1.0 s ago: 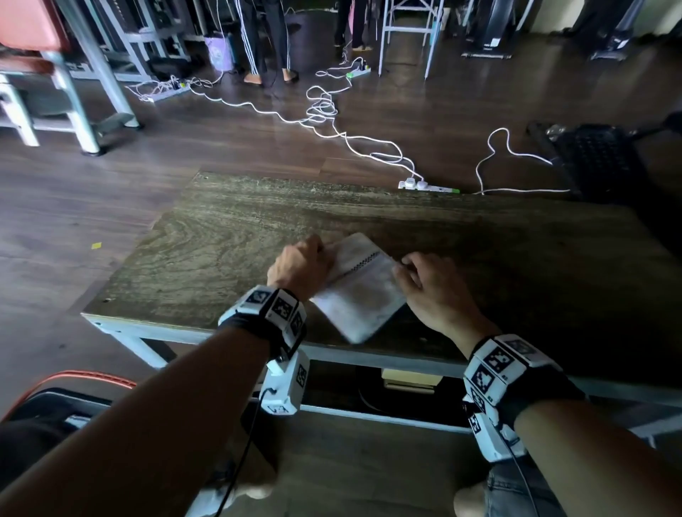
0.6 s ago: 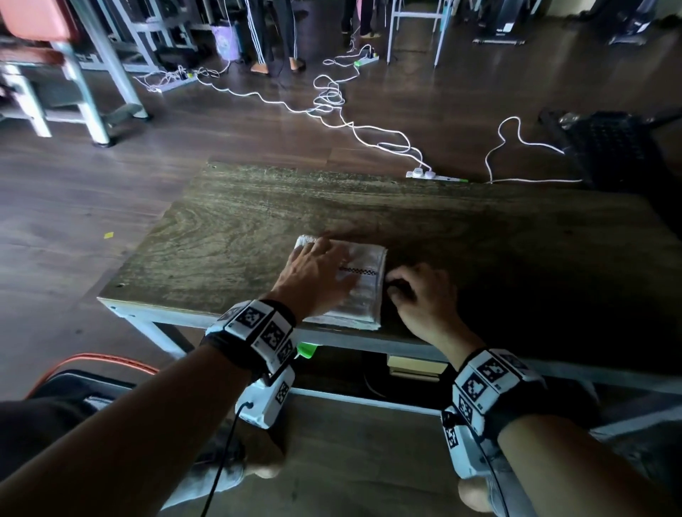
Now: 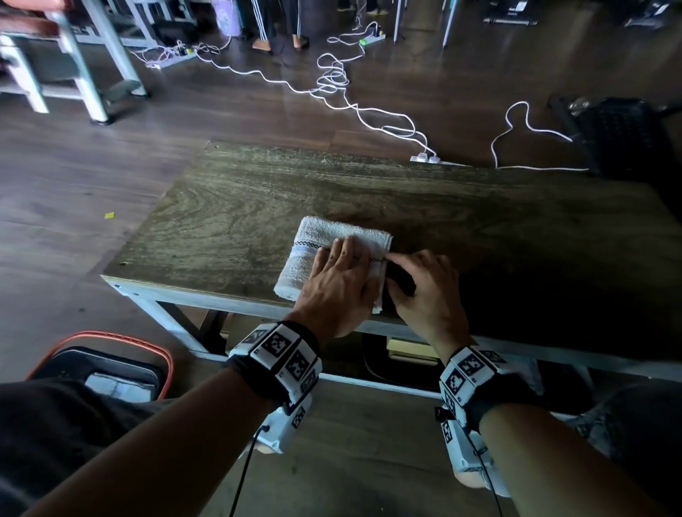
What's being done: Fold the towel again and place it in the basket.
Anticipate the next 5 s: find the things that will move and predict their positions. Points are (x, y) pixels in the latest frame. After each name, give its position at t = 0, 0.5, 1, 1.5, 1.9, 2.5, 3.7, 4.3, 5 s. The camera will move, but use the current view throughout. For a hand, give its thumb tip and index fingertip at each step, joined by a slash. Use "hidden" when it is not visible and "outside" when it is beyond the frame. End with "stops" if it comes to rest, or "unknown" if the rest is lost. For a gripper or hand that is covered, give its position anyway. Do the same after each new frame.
folded white towel with a checkered stripe: (334, 263) (334, 263) (334, 263) (334, 263) (334, 263) (334, 263) (326, 273) (277, 306) outside
left hand: (377, 272)/(368, 248) (384, 275)/(383, 250) (387, 283)/(376, 247) (358, 264)/(353, 235) (353, 278)/(346, 232) (329, 257)/(329, 229) (319, 263)/(300, 252) (287, 261)/(270, 274) outside/(1, 394)
right hand: (389, 281)/(387, 255) (388, 282)/(384, 272) (397, 279)/(386, 247) (385, 278)/(384, 258) (324, 244)/(329, 228) (338, 250)/(354, 225) (357, 259)/(385, 242) (322, 279)/(339, 290) (90, 333)/(103, 330)

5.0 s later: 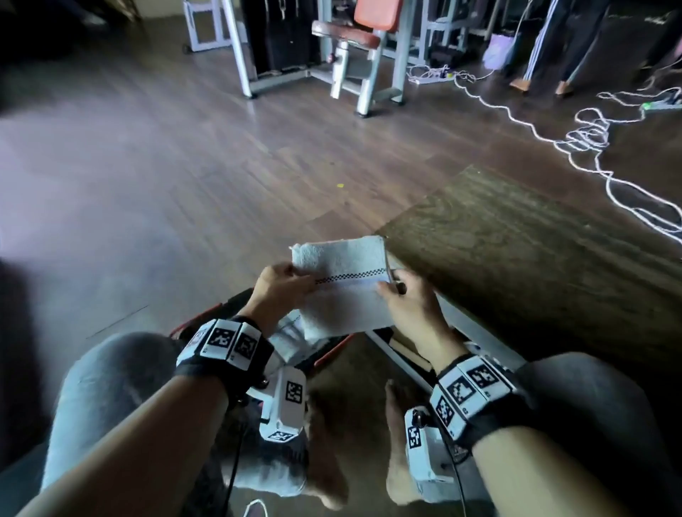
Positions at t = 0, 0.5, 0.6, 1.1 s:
folded white towel with a checkered stripe: (342, 287) (286, 329) (277, 332) (243, 350)
left hand: (316, 283)/(313, 288) (265, 335)/(264, 327) (261, 336)/(261, 331) (231, 353)/(225, 356)
right hand: (377, 281)/(378, 282) (309, 321)/(310, 306) (301, 325)/(302, 310) (263, 346)/(266, 322)

